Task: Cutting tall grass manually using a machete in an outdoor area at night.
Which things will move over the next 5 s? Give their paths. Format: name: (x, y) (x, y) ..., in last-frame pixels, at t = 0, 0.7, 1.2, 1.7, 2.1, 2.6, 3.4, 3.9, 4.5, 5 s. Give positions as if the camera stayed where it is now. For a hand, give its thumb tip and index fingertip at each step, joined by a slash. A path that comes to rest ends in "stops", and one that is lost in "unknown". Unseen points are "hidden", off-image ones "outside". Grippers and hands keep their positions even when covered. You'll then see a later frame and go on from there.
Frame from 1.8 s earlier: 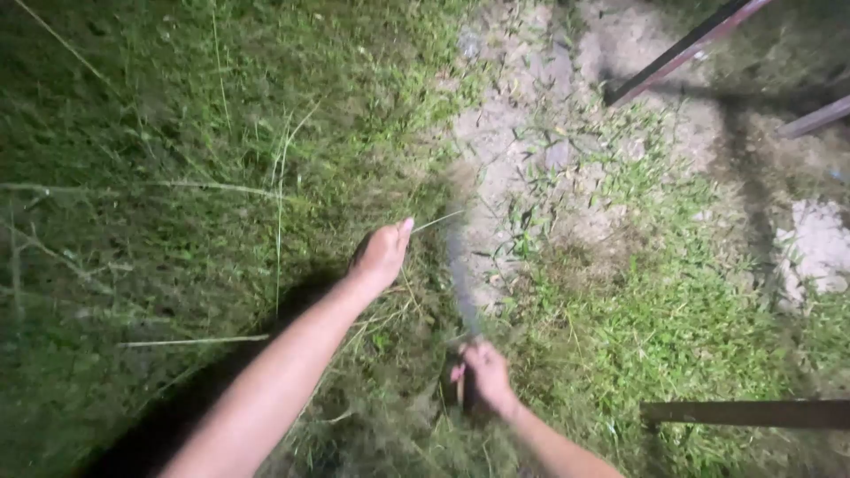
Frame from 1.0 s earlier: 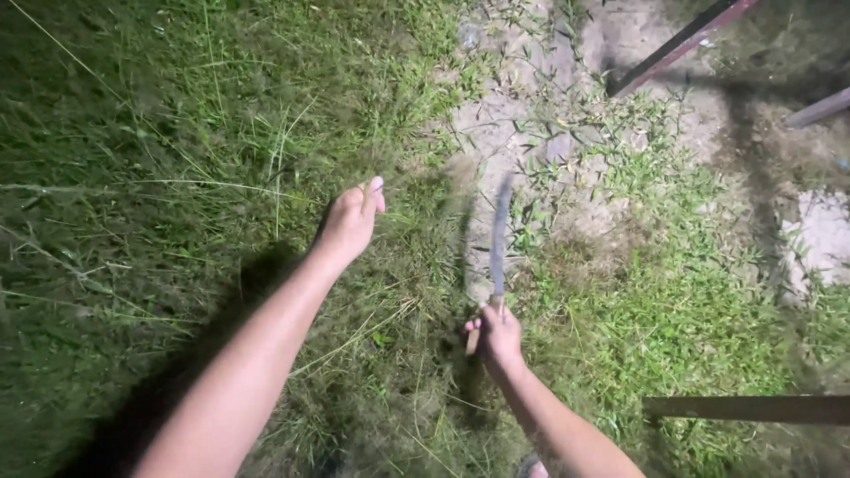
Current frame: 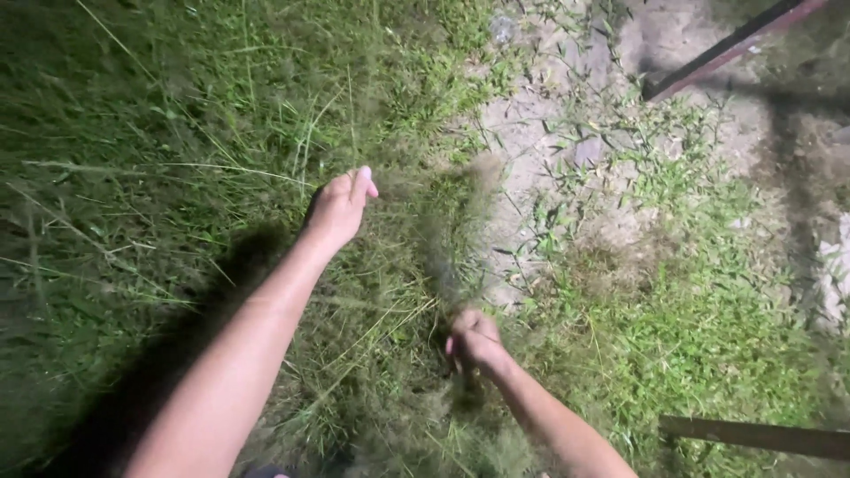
machete with wooden handle: (448, 283) (555, 250) (466, 327) (519, 283) (489, 275) (549, 281) (476, 382) (455, 301) (507, 344) (512, 418)
bunch of tall grass stalks: hidden hidden hidden hidden hidden hidden hidden (379, 302) (401, 296) (379, 310)
left hand: (370, 174)/(377, 201) (430, 264)/(420, 256) (415, 236)/(418, 273) (418, 236)/(421, 272) (391, 167)/(399, 213) (526, 415)/(505, 428) (446, 317)/(453, 341) (397, 317)/(410, 349) (408, 317)/(418, 355) (370, 327)/(386, 314)
right hand: (452, 328)/(445, 345) (560, 310)/(564, 311) (491, 373)/(496, 382) (506, 330)/(507, 331) (496, 334)/(509, 343) (567, 345)/(568, 357) (510, 417)/(504, 418) (498, 331)/(500, 332) (545, 401)/(548, 407) outside

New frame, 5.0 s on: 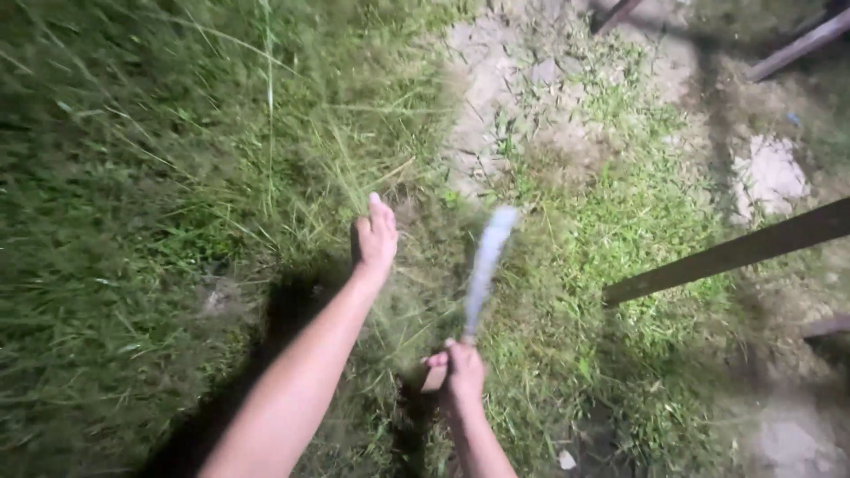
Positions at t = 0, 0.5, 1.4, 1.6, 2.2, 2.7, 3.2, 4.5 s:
machete with wooden handle: (479, 289) (451, 308) (258, 321) (382, 306) (487, 327) (395, 369) (478, 324) (346, 410)
bunch of tall grass stalks: (361, 193) (350, 210) (286, 207) (258, 162) hidden hidden hidden hidden
left hand: (353, 212)/(368, 194) (362, 207)/(385, 235) (303, 190)/(329, 218) (288, 153)/(325, 194) (368, 333)/(358, 335) (350, 324)/(340, 341) (355, 324)/(340, 344) (337, 292)/(326, 314)
right hand: (442, 345)/(442, 351) (425, 370)/(423, 370) (344, 398)/(349, 403) (369, 361)/(373, 367) (469, 391)/(466, 395) (402, 419)/(407, 421) (437, 387)/(435, 387) (372, 443)/(382, 444)

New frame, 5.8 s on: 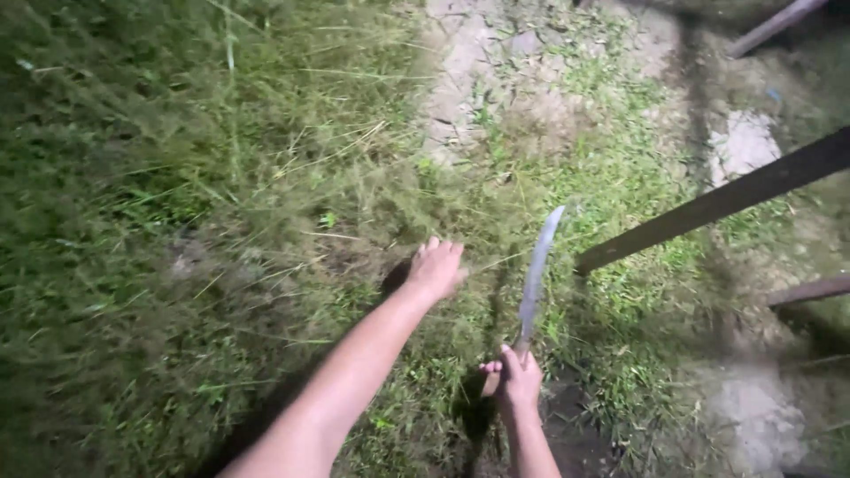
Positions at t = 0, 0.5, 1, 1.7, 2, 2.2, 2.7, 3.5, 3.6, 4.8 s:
machete with wooden handle: (533, 292) (503, 303) (420, 325) (402, 321) (447, 282) (397, 314) (376, 318) (432, 302) (368, 369) (418, 272)
left hand: (467, 278)/(461, 244) (440, 247)/(442, 248) (423, 233)/(424, 246) (407, 268)/(382, 257) (322, 333)/(318, 313) (305, 325)/(298, 333) (319, 309)/(308, 326) (325, 308)/(316, 324) (325, 308)/(322, 322) (328, 337)/(300, 288)
right hand: (505, 345)/(508, 353) (460, 353)/(458, 352) (420, 366)/(427, 368) (413, 362)/(415, 366) (438, 337)/(444, 342) (403, 377)/(403, 379) (396, 382)/(390, 384) (402, 376)/(403, 376) (378, 407)/(379, 409) (408, 333)/(414, 339)

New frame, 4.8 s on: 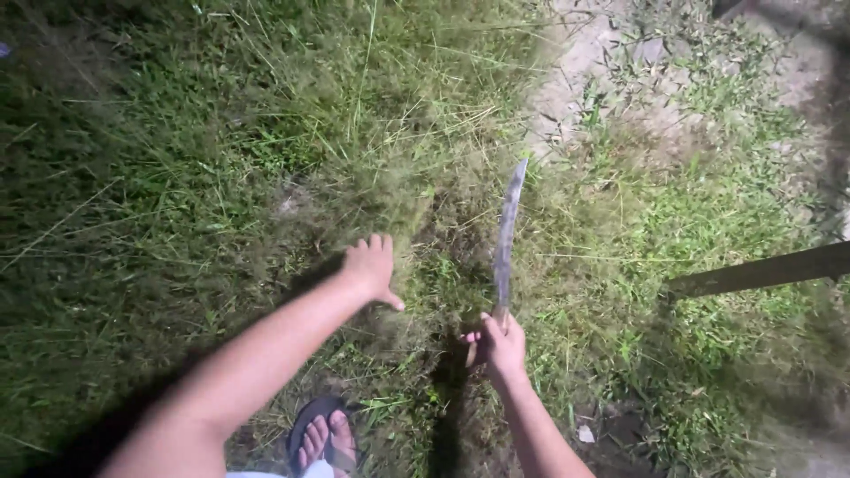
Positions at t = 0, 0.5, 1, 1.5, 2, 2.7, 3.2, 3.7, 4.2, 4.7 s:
machete with wooden handle: (503, 259) (477, 279) (486, 274) (514, 261) (476, 283) (496, 274) (385, 311) (521, 246) (489, 233) (515, 236)
left hand: (406, 300)/(386, 250) (400, 247)/(385, 266) (398, 205)/(389, 230) (402, 290)/(372, 251) (381, 270)/(372, 278) (395, 256)/(382, 275) (381, 206)/(373, 227) (389, 226)/(359, 176) (381, 189)/(374, 189) (392, 241)/(365, 213)
right hand: (482, 316)/(486, 322) (458, 341)/(456, 341) (445, 334)/(450, 339) (494, 317)/(495, 322) (458, 346)/(456, 351) (452, 337)/(449, 347) (409, 361)/(417, 366) (484, 296)/(489, 301) (448, 287)/(454, 292) (489, 290)/(495, 294)

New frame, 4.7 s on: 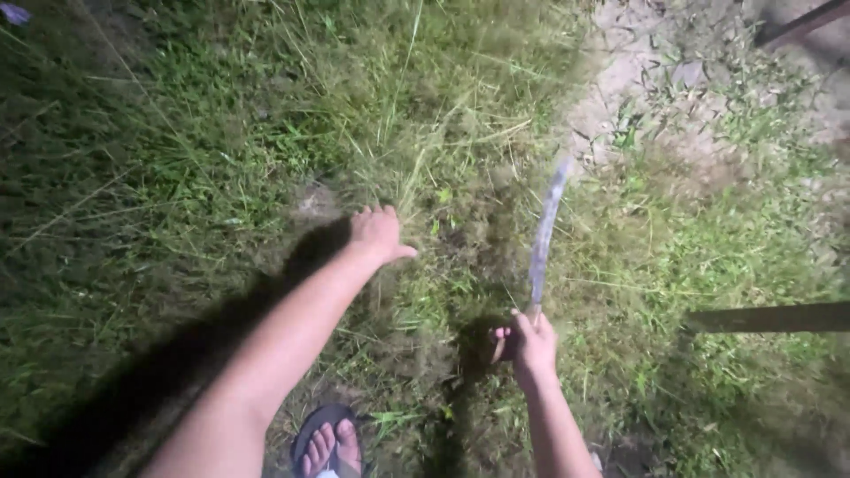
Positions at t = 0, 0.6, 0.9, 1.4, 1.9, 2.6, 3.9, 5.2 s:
machete with wooden handle: (541, 259) (423, 306) (445, 282) (428, 286) (506, 252) (507, 294) (469, 306) (584, 307)
left hand: (410, 252)/(383, 220) (388, 245)/(380, 244) (391, 240)/(378, 241) (387, 227)/(372, 233) (406, 255)/(363, 238) (412, 291)/(398, 302) (422, 276)/(405, 291) (482, 276)/(479, 193)
right hand: (509, 313)/(515, 317) (431, 337)/(424, 342) (440, 324)/(433, 333) (422, 340)/(429, 344) (481, 315)/(489, 319) (482, 360)/(485, 368) (461, 367)/(469, 378) (536, 354)/(539, 356)

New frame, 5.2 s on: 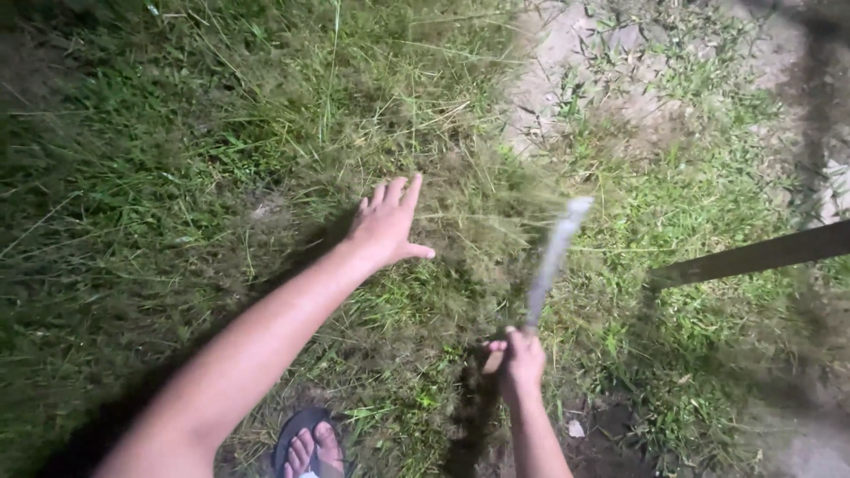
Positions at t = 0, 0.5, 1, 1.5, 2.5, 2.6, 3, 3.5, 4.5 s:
machete with wooden handle: (546, 279) (488, 294) (485, 316) (534, 299) (569, 281) (463, 288) (431, 285) (435, 278) (428, 296)
left hand: (431, 260)/(418, 179) (478, 282)/(474, 197) (461, 269)/(455, 272) (457, 284)/(452, 290) (385, 280)/(363, 222) (371, 270)/(357, 241) (339, 250)/(335, 253) (337, 227)/(331, 246) (366, 274)/(356, 292)
right hand: (505, 332)/(509, 333) (499, 333)/(498, 343) (498, 355)/(494, 354) (503, 353)/(505, 353) (519, 323)/(521, 330) (469, 343)/(469, 346) (433, 340)/(432, 343) (443, 337)/(439, 343) (441, 357)/(442, 365)

